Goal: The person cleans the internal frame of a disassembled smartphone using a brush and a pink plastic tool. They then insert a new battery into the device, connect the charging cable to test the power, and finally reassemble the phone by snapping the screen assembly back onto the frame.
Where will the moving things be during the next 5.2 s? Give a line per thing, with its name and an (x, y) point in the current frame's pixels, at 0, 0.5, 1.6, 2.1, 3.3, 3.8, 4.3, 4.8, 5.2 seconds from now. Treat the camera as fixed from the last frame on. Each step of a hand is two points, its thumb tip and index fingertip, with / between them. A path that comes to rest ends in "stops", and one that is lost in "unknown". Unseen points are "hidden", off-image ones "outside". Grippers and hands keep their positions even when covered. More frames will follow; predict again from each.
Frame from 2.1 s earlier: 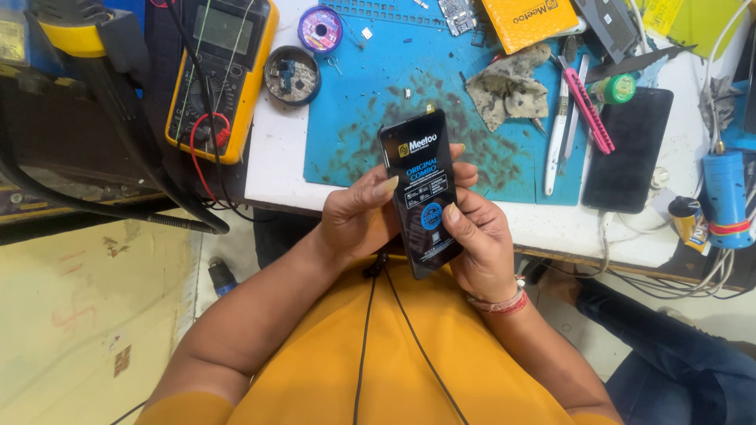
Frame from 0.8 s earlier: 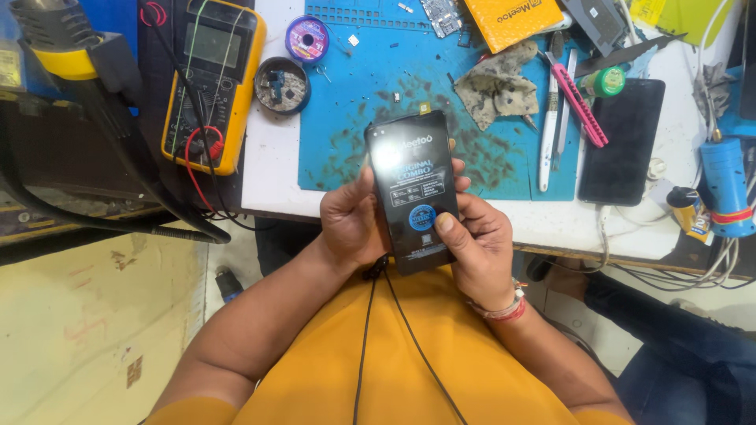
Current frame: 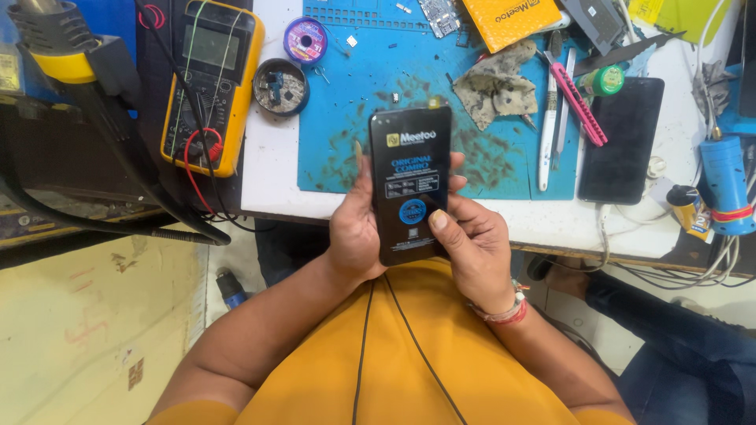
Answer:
black phone with printed Meetoo screen film: (412, 185) (394, 174) (394, 173) (391, 168) (394, 164) (385, 164) (357, 102) (384, 62) (383, 56)
left hand: (359, 155)/(434, 140) (341, 141)/(413, 126) (348, 141)/(415, 128) (352, 141)/(409, 128) (361, 136)/(413, 125) (348, 131)/(403, 122) (312, 76)/(366, 55) (333, 48)/(389, 15) (333, 45)/(388, 12)
right hand: (440, 217)/(422, 200) (491, 205)/(476, 186) (483, 202)/(467, 186) (473, 199)/(461, 185) (517, 220)/(524, 220) unknown

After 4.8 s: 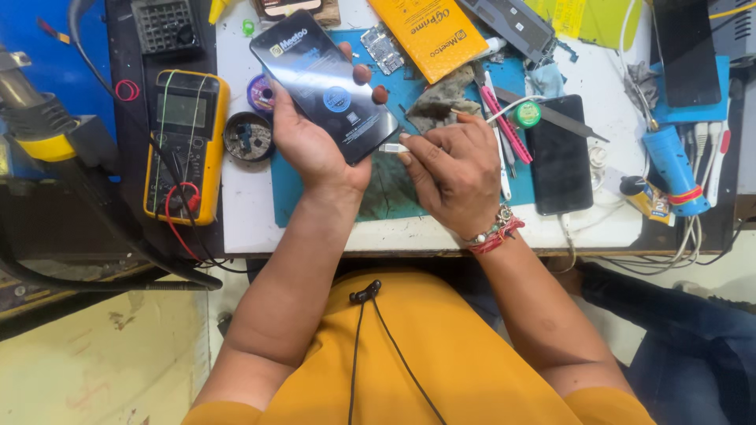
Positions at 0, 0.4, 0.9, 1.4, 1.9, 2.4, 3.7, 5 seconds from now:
black phone with printed Meetoo screen film: (324, 87) (321, 83) (317, 86) (327, 88) (321, 88) (344, 90) (356, 92) (383, 95)
white charging cable: (510, 106) (503, 108) (495, 121) (495, 129) (485, 124) (488, 126) (488, 125) (433, 182)
left hand: (273, 82)/(320, 44) (271, 80)/(318, 42) (272, 96)/(326, 55) (285, 94)/(343, 58) (279, 90)/(340, 58) (302, 90)/(358, 62) (315, 89)/(363, 61) (343, 86)/(388, 62)
right hand: (403, 153)/(404, 141) (399, 155)/(400, 142) (393, 163)/(396, 157) (392, 165)/(396, 156) (390, 181)/(404, 156) (384, 184)/(398, 167) (386, 181)/(397, 171) (420, 18)/(439, 15)

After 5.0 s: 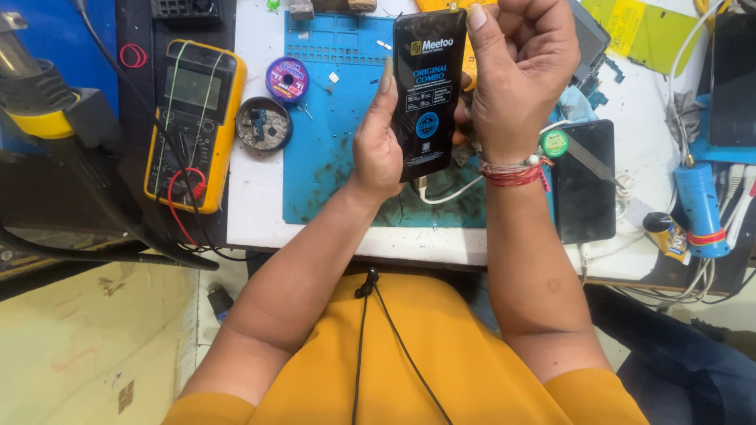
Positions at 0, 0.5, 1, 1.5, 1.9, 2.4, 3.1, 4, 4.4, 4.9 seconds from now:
black phone with printed Meetoo screen film: (428, 94) (420, 92) (438, 97) (455, 94) (422, 90) (465, 19) (466, 65) stops
blue-edged smartphone: (585, 182) (585, 182) (585, 182) (585, 182) (585, 182) (585, 175) (586, 166) (536, 192) (409, 204) (417, 205)
white charging cable: (463, 190) (459, 190) (468, 204) (471, 204) (481, 202) (514, 169) (575, 106) stops
left hand: (383, 78)/(434, 57) (378, 77)/(430, 53) (393, 76)/(457, 76) (420, 81)/(462, 81) (397, 65)/(425, 51) (387, 131)/(394, 92) (362, 184)/(361, 174) (476, 230)/(461, 156) (407, 179)/(374, 137) (414, 180)/(403, 144)
right hand: (481, 14)/(501, 12) (508, 13)/(520, 31) (486, 20)/(475, 36) (521, 12)/(489, 54) (450, 95)/(447, 90) outside (559, 214)/(590, 208) (553, 236)/(560, 239) (442, 268)/(446, 259) (427, 262)/(443, 224)

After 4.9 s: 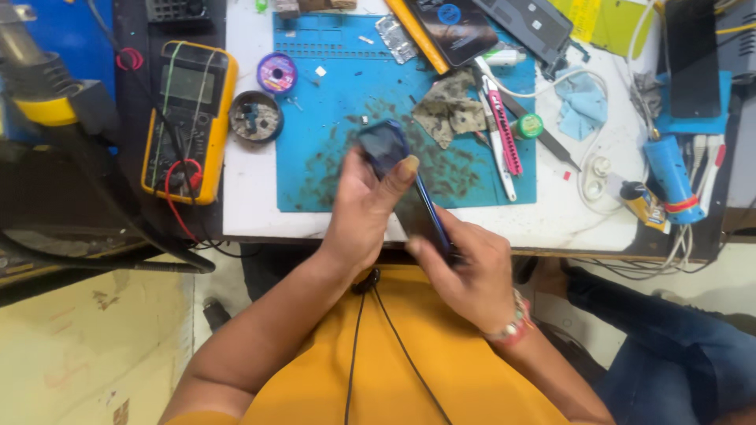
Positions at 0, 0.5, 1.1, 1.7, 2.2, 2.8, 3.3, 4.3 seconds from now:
blue-edged smartphone: (408, 192) (395, 263) (407, 271) (406, 274) (402, 281) (397, 280) (392, 252) (408, 239)
left hand: (404, 165)/(392, 137) (420, 296)/(419, 209) (430, 314)/(430, 222) (429, 311)/(428, 226) (407, 280)/(420, 226) (425, 286)/(415, 225) (424, 257)/(403, 184) (435, 269)/(400, 170)
right hand: (419, 246)/(432, 208) (426, 248)/(447, 219) (442, 252)/(460, 236) (443, 278)/(432, 263) (411, 339)/(396, 331) (415, 375)/(385, 356) (435, 292)/(430, 281) (462, 214)/(443, 191)

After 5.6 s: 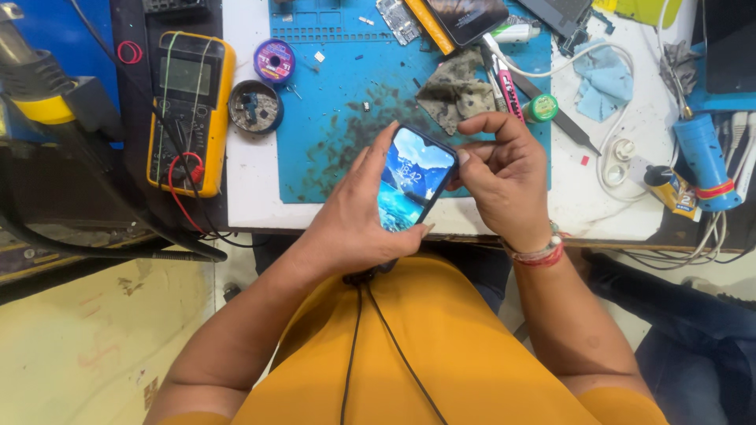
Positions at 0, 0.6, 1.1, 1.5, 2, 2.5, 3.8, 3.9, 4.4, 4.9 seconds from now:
blue-edged smartphone: (408, 191) (392, 173) (395, 174) (390, 172) (394, 152) (396, 144) (393, 139) (395, 122) hidden hidden
left hand: (422, 228)/(391, 120) (415, 203)/(367, 100) (413, 206)/(376, 103) (413, 195)/(382, 107) (422, 165)/(397, 93) (421, 156)/(393, 85) (409, 168)/(377, 67) (398, 162)/(372, 50) unknown
right hand: (462, 152)/(464, 126) (425, 191)/(417, 164) (418, 193)/(431, 141) (430, 198)/(443, 166) (409, 222)/(407, 222) (410, 217)/(408, 216) (426, 149)/(418, 145) (443, 143)/(437, 132) (457, 140)/(454, 127) (438, 146)/(433, 136)

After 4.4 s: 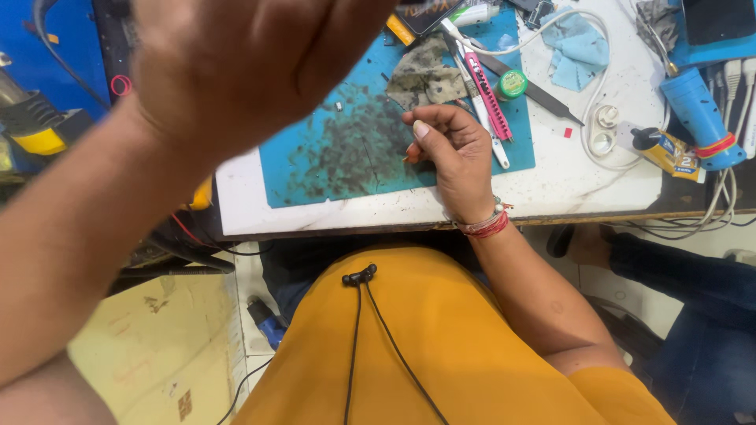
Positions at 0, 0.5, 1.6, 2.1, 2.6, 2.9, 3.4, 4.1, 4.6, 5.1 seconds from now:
blue-edged smartphone: hidden hidden (320, 125) (333, 135) (336, 136) (337, 139) (360, 148) (363, 169) stops
right hand: (423, 129)/(418, 116) (404, 138)/(400, 128) (378, 150)/(389, 155) (380, 164)/(388, 162) (382, 166)/(380, 166) (385, 172)/(380, 170) (420, 138)/(412, 128) (400, 158)/(391, 130) (390, 157)/(399, 130) (389, 154)/(402, 125)

